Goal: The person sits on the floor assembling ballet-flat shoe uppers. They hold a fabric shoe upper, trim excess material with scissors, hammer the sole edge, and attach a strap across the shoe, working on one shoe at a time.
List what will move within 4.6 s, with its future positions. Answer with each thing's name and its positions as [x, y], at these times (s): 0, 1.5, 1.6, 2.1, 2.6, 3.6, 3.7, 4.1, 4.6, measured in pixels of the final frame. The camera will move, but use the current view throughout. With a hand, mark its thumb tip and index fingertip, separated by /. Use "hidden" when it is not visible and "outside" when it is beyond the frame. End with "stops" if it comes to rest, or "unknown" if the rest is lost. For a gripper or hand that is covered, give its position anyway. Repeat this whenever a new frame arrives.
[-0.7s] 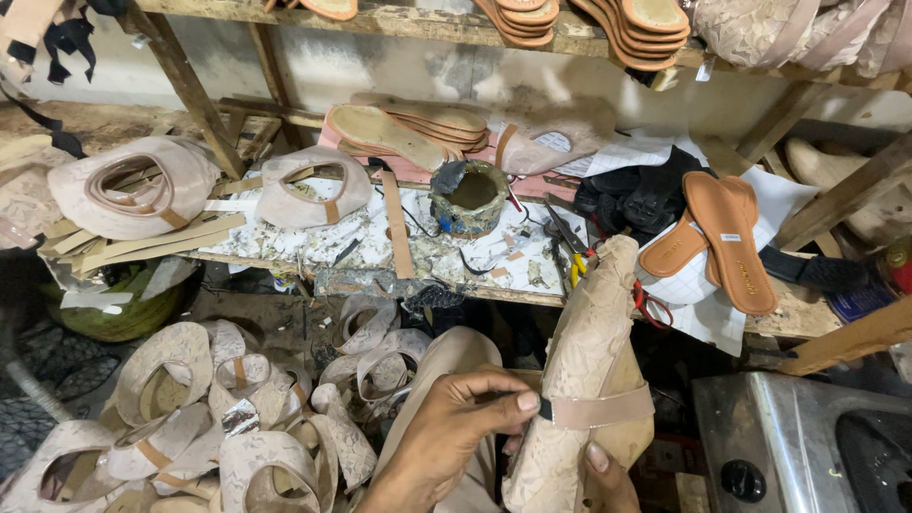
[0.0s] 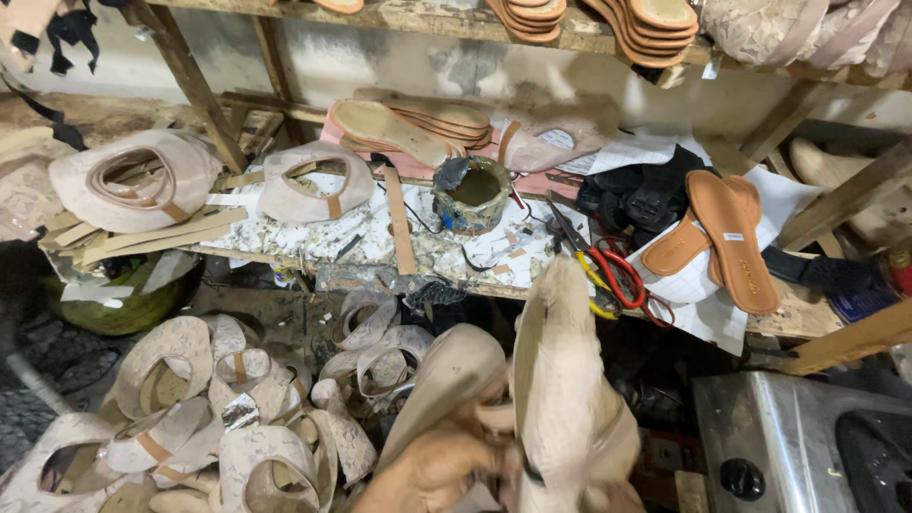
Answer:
beige ballet-flat shoe on a last with buckle strap: [561, 392] [458, 370] [455, 367] [452, 360] [437, 359] [416, 400] [422, 401] [422, 403] [420, 387]
left hand: [517, 461]/[528, 369] [423, 368]/[433, 322] [419, 367]/[431, 318] [424, 363]/[450, 343] [419, 394]/[423, 343] [427, 470]/[426, 406] [432, 467]/[427, 401] [438, 473]/[436, 412] [421, 446]/[423, 396]
right hand: [568, 456]/[541, 413] [508, 400]/[501, 401] [505, 399]/[496, 399] [504, 388]/[499, 389] [486, 414]/[496, 412] [500, 418]/[496, 409] [509, 414]/[506, 415] [499, 442]/[496, 430] [497, 469]/[524, 392]

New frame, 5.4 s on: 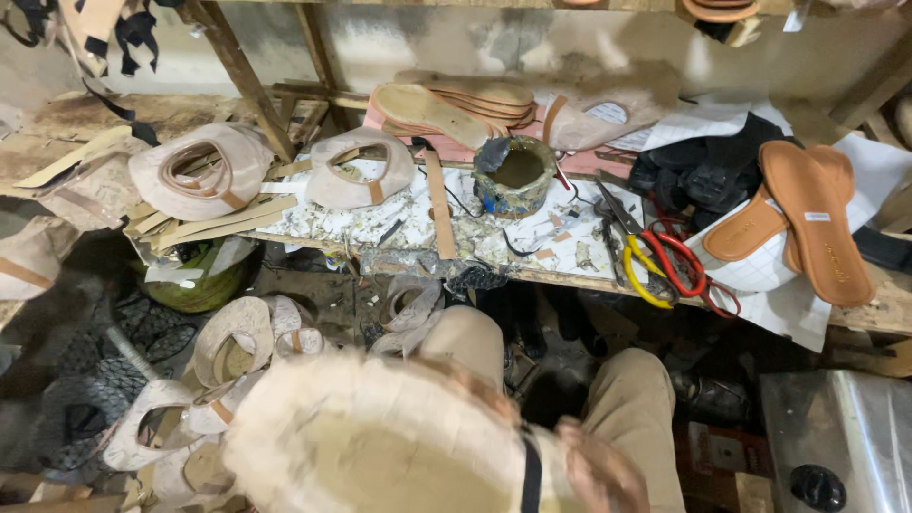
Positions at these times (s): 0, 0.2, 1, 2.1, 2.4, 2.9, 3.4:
beige ballet-flat shoe on a last with buckle strap: [399, 442] [440, 334] [449, 359] [396, 411] [443, 351] [448, 352] [455, 366]
left hand: [409, 435]/[441, 380] [459, 381]/[439, 328] [464, 389]/[444, 341] [424, 432]/[420, 380] [449, 360]/[444, 331] [466, 362]/[453, 339] [464, 373]/[455, 346]
right hand: [549, 449]/[578, 388] [500, 465]/[527, 405] [530, 387]/[532, 386] [480, 427]/[484, 357] [505, 376]/[514, 346] [519, 381]/[526, 370] [503, 390]/[521, 340]

